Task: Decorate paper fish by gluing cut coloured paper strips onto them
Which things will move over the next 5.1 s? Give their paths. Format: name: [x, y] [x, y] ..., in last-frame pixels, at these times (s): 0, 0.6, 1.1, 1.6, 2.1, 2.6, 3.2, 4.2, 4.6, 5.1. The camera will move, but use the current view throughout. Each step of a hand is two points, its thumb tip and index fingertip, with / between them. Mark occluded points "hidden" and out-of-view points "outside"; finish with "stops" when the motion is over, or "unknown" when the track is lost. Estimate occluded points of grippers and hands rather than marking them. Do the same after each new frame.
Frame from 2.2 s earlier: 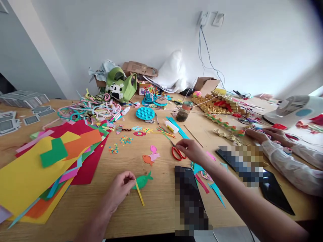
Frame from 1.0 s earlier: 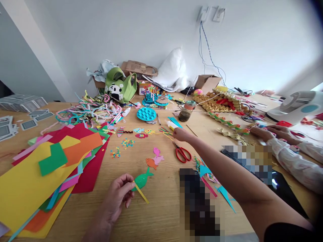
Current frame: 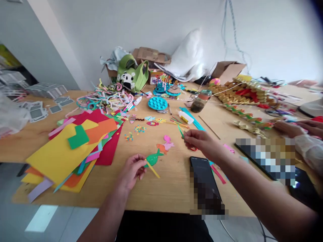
green paper fish with yellow strip: [152, 159] [152, 168] [156, 171] [152, 166] [159, 146] [155, 140] [153, 139] [152, 138] [153, 139] [151, 136]
green paper strip: [181, 131] [155, 171] [153, 175] [168, 165] [175, 127] [175, 130] stops
left hand: [148, 162]/[144, 162] [147, 171]/[143, 170] [151, 173]/[147, 172] [149, 167]/[143, 167] [155, 146]/[150, 146] [153, 141]/[148, 141] [150, 139]/[146, 140] [150, 139]/[145, 140] [150, 139]/[146, 140] [147, 138]/[143, 138]
right hand: [180, 139]/[183, 142] [157, 178]/[158, 182] [157, 184]/[158, 187] [176, 171]/[175, 175] [181, 130]/[179, 132] [189, 118]/[187, 120] [178, 117]/[175, 119] [175, 111]/[174, 112] [179, 104]/[180, 106] [172, 108]/[174, 110]

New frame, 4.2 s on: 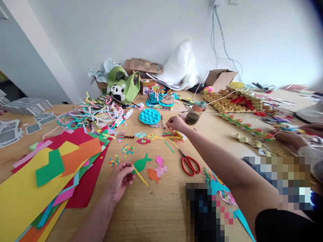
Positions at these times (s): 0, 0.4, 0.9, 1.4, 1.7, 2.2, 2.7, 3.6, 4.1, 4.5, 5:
green paper fish with yellow strip: [140, 165] [141, 165] [138, 163] [130, 163] [131, 162] [132, 160] [134, 160] stops
red paper strip: [169, 128] [172, 126] [166, 139] [136, 165] [137, 159] [166, 135] [177, 147] stops
left hand: [136, 167]/[132, 167] [137, 168]/[133, 167] [133, 167]/[129, 166] [128, 165]/[126, 164] [128, 165]/[125, 164] [129, 164]/[125, 163] stops
right hand: [168, 125]/[168, 126] [172, 119]/[174, 121] [162, 129]/[164, 130] [130, 166]/[134, 162] [137, 157]/[140, 156] [171, 139]/[169, 137] [176, 137]/[175, 138] [171, 137]/[171, 138] [171, 136]/[170, 135] [172, 132]/[171, 133] [167, 133]/[166, 132]

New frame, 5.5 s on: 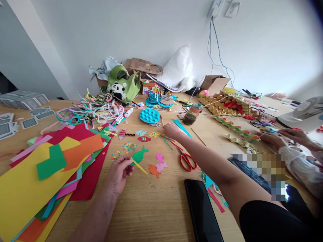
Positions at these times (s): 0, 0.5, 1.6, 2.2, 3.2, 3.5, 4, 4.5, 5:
green paper fish with yellow strip: [138, 157] [138, 157] [139, 157] [133, 154] [120, 151] [125, 154] [129, 154] [131, 156] [134, 157]
orange paper strip: [168, 137] [168, 133] [164, 142] [153, 146] [143, 171] [134, 184] [140, 182] [139, 182] [138, 169]
left hand: [135, 160]/[130, 159] [135, 160]/[130, 160] [135, 162]/[131, 160] [130, 159]/[126, 157] [114, 156]/[112, 154] [121, 157]/[118, 157] [123, 158]/[121, 157] [126, 159]/[124, 158] [130, 160]/[127, 159]
right hand: [166, 132]/[165, 131] [167, 127]/[166, 128] [169, 133]/[169, 132] [152, 148]/[152, 148] [135, 148]/[140, 153] [135, 163]/[138, 167] [138, 166]/[141, 160] [137, 167]/[137, 166] [138, 167]/[144, 160]

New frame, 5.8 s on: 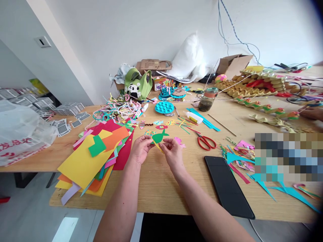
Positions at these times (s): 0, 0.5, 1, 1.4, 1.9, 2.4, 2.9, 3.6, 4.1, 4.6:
green paper fish with yellow strip: [158, 138] [150, 134] [159, 137] [160, 137] stops
left hand: [154, 140]/[151, 139] [148, 138]/[145, 136] [156, 140]/[153, 138] [156, 140]/[155, 138] [156, 140]/[155, 138] [157, 140]/[155, 139] stops
right hand: [159, 143]/[163, 141] [161, 142]/[161, 145] [159, 143]/[159, 145] [158, 144]/[158, 146] [158, 143]/[159, 146] stops

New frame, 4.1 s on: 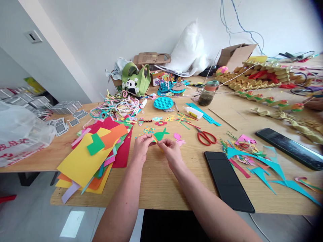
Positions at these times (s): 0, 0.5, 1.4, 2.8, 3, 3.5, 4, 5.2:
orange paper strip: [158, 142] [158, 142] [158, 142] [157, 142] [157, 142] [158, 142] [155, 140] [166, 145]
right hand: [157, 141]/[159, 145] [158, 141]/[160, 145] [158, 141]/[159, 145] [157, 141]/[158, 145] [157, 141]/[160, 146] [157, 141]/[161, 146] [157, 142]/[158, 142] [314, 160]/[314, 151]

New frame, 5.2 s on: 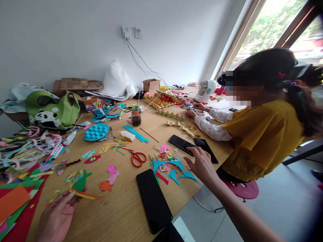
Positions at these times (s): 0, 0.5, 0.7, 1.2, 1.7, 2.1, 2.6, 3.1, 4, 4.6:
orange paper strip: [88, 195] [87, 196] [87, 196] [86, 197] [85, 197] [89, 200] [87, 200] [87, 199] [89, 202] [78, 199]
black smartphone with patterned case: [153, 200] [153, 200] [153, 200] [153, 200] [153, 200] [149, 193] [181, 179] [199, 167] hidden [165, 179]
right hand: [186, 156]/[185, 149] [204, 158]/[212, 152] [208, 158]/[216, 152] [185, 151]/[186, 141] [166, 158]/[171, 145] [146, 214]/[148, 180] [186, 175]/[178, 170] [199, 176]/[203, 167] unknown

